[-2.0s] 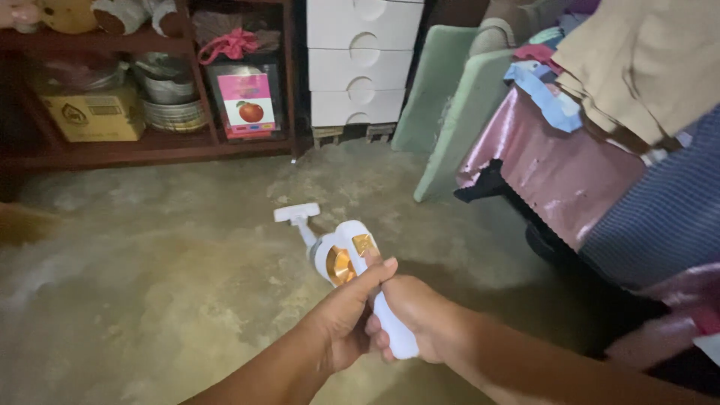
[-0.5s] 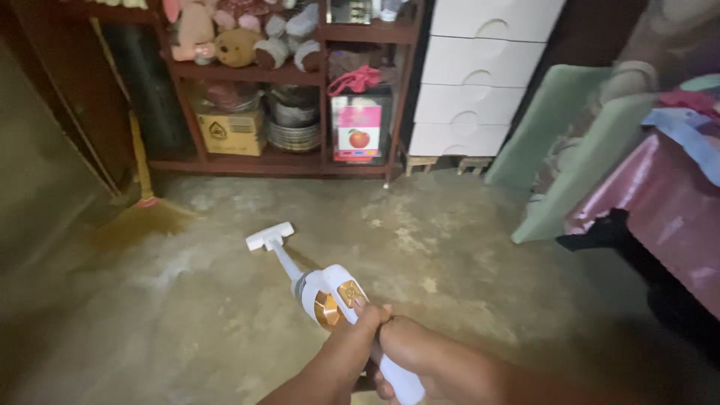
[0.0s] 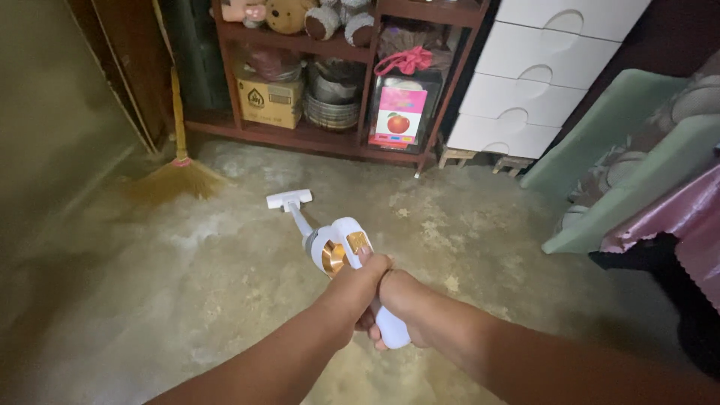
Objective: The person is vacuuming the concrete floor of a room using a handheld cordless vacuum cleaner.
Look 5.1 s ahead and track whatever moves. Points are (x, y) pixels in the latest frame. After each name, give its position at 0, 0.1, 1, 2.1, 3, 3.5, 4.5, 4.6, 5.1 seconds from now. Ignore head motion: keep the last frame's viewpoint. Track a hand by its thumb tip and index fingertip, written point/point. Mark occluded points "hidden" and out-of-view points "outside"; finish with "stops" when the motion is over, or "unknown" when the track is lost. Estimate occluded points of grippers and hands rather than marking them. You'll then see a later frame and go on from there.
white and gold cordless vacuum cleaner: (335, 250) (336, 257) outside (317, 216) (462, 359) (479, 340) (429, 226) (435, 246) (470, 365)
left hand: (386, 262)/(389, 283) (388, 266)/(389, 289) outside (353, 237)/(366, 260) outside (538, 395)/(531, 402) (468, 261)/(459, 290) (475, 286)/(465, 313) outside
right hand: (365, 255)/(354, 303) (366, 261)/(357, 309) outside (327, 223)/(317, 255) (484, 385)/outside (495, 359)/(475, 391) (441, 241)/(428, 272) (447, 262)/(432, 294) (478, 375)/outside

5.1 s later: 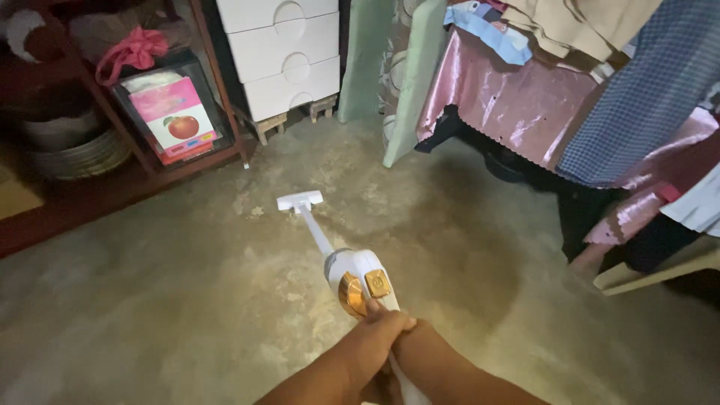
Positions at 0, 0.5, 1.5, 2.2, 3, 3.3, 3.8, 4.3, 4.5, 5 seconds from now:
white and gold cordless vacuum cleaner: (356, 285) (346, 279) (314, 161) (431, 199) (377, 152) (354, 134) (375, 134) (435, 157) (433, 158) (407, 115)
left hand: (408, 314)/(415, 327) (393, 306)/(401, 324) (330, 171)/(338, 193) (473, 201)/(465, 213) (407, 153)/(407, 170) (378, 135)/(381, 148) (412, 137)/(410, 152) (475, 164)/(475, 177) (475, 165)/(471, 179) (444, 120)/(432, 134)
right hand: (361, 288)/(364, 329) (349, 287)/(352, 326) (316, 190)/(320, 200) (462, 238)/(463, 245) (398, 173)/(401, 190) (374, 151)/(376, 167) (397, 156)/(392, 168) (458, 183)/(458, 198) (457, 183)/(457, 198) (419, 113)/(411, 144)

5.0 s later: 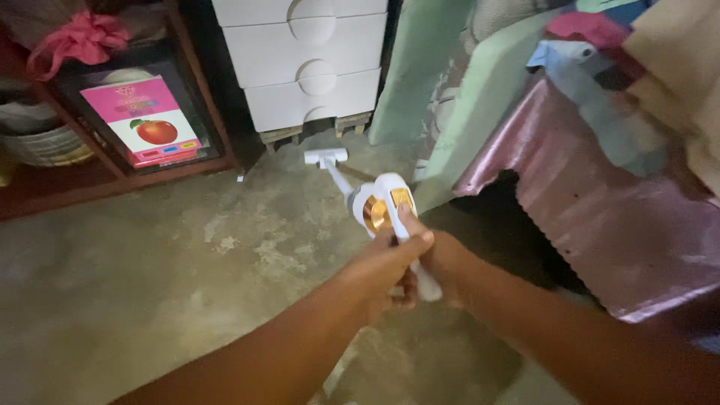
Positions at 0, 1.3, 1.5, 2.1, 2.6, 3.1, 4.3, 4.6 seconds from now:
white and gold cordless vacuum cleaner: (381, 207) (418, 267) (415, 241) (399, 154) (401, 174) (409, 271) (388, 135) (359, 147)
left hand: (428, 238)/(414, 242) (473, 325)/(455, 310) (458, 274)/(445, 280) (401, 177)/(403, 177) (418, 193)/(418, 200) (451, 324)/(450, 328) (361, 164)/(364, 180) (357, 149)/(367, 180)
right hand: (401, 209)/(380, 246) (430, 304)/(418, 327) (426, 256)/(404, 286) (409, 143)/(397, 176) (418, 182)/(401, 215) (417, 323)/(399, 353) (389, 127)/(383, 155) (359, 146)/(338, 177)

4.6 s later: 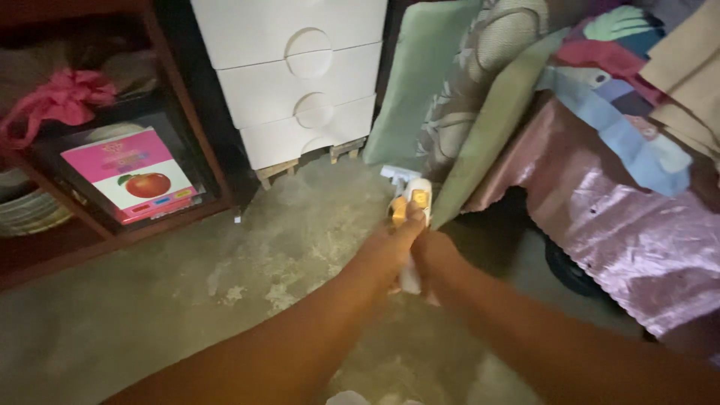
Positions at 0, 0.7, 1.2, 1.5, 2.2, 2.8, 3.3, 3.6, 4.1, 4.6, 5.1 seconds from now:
white and gold cordless vacuum cleaner: (409, 206) (489, 289) (432, 216) (399, 168) (416, 197) (427, 286) (402, 221) (407, 163) (418, 149) (427, 272) (413, 257)
left hand: (418, 216)/(419, 237) (558, 319)/(521, 311) (468, 242)/(452, 250) (421, 196)/(414, 210) (427, 228)/(428, 230) (459, 296)/(447, 311) (430, 246)/(424, 262) (420, 196)/(418, 213) (428, 167)/(427, 187) (471, 299)/(455, 312) (447, 290)/(437, 303)
right hand: (409, 205)/(386, 234) (502, 298)/(484, 345) (447, 216)/(417, 245) (412, 163)/(386, 192) (429, 199)/(406, 227) (438, 336)/(414, 373) (417, 245)/(389, 270) (420, 169)/(398, 197) (430, 156)/(401, 180) (452, 315)/(413, 347) (427, 318)/(388, 344)

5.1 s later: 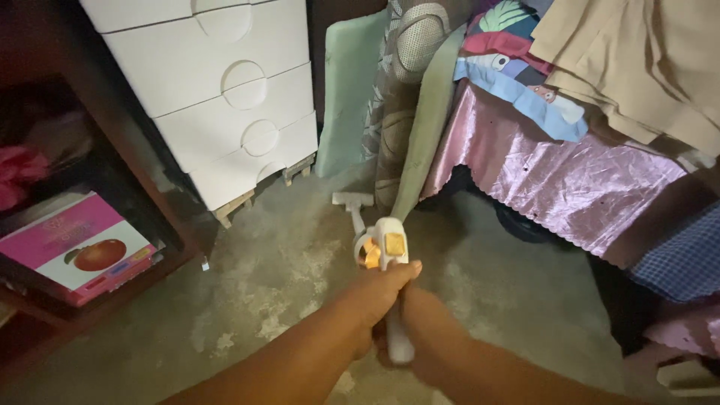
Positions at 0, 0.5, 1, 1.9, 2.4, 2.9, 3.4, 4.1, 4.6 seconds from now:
white and gold cordless vacuum cleaner: (379, 247) (377, 180) (365, 159) (426, 276) (402, 229) (430, 205) (498, 237) (453, 237) (413, 238)
left hand: (413, 266)/(411, 283) (387, 204)/(394, 218) (379, 182)/(382, 189) (500, 286)/(495, 305) (455, 237)/(458, 257) (470, 197)/(475, 216) (549, 227)/(556, 242) (496, 220)/(491, 240) (455, 224)/(454, 247)
right hand: (403, 295)/(377, 329) (390, 186)/(374, 213) (377, 159)/(366, 187) (484, 299)/(479, 353) (440, 255)/(439, 293) (461, 223)/(458, 245) (543, 248)/(551, 278) (473, 240)/(468, 267) (441, 249)/(443, 278)

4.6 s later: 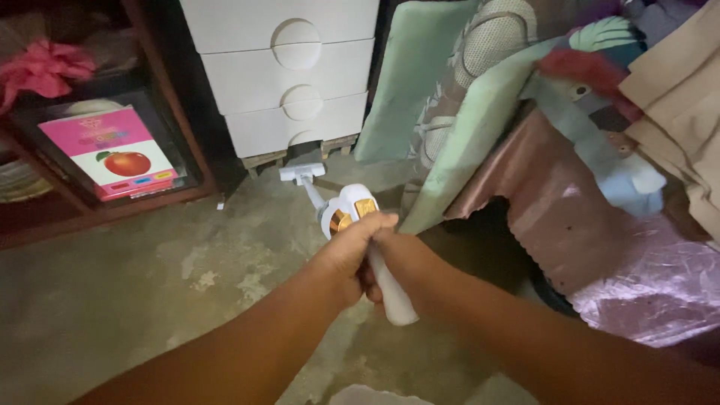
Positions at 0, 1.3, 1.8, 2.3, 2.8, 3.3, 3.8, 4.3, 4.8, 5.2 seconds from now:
white and gold cordless vacuum cleaner: (347, 216) (331, 354) (205, 341) (186, 365) outside outside outside outside outside outside
left hand: (391, 215)/(389, 242) (395, 326)/(399, 335) (257, 350)/(249, 333) (223, 345)/(257, 338) (388, 383)/(395, 362) outside/(282, 404) outside outside outside outside
right hand: (375, 238)/(365, 269) (387, 346)/(393, 393) (231, 312)/(232, 349) (238, 348)/(238, 394) (374, 388)/outside outside outside outside outside outside

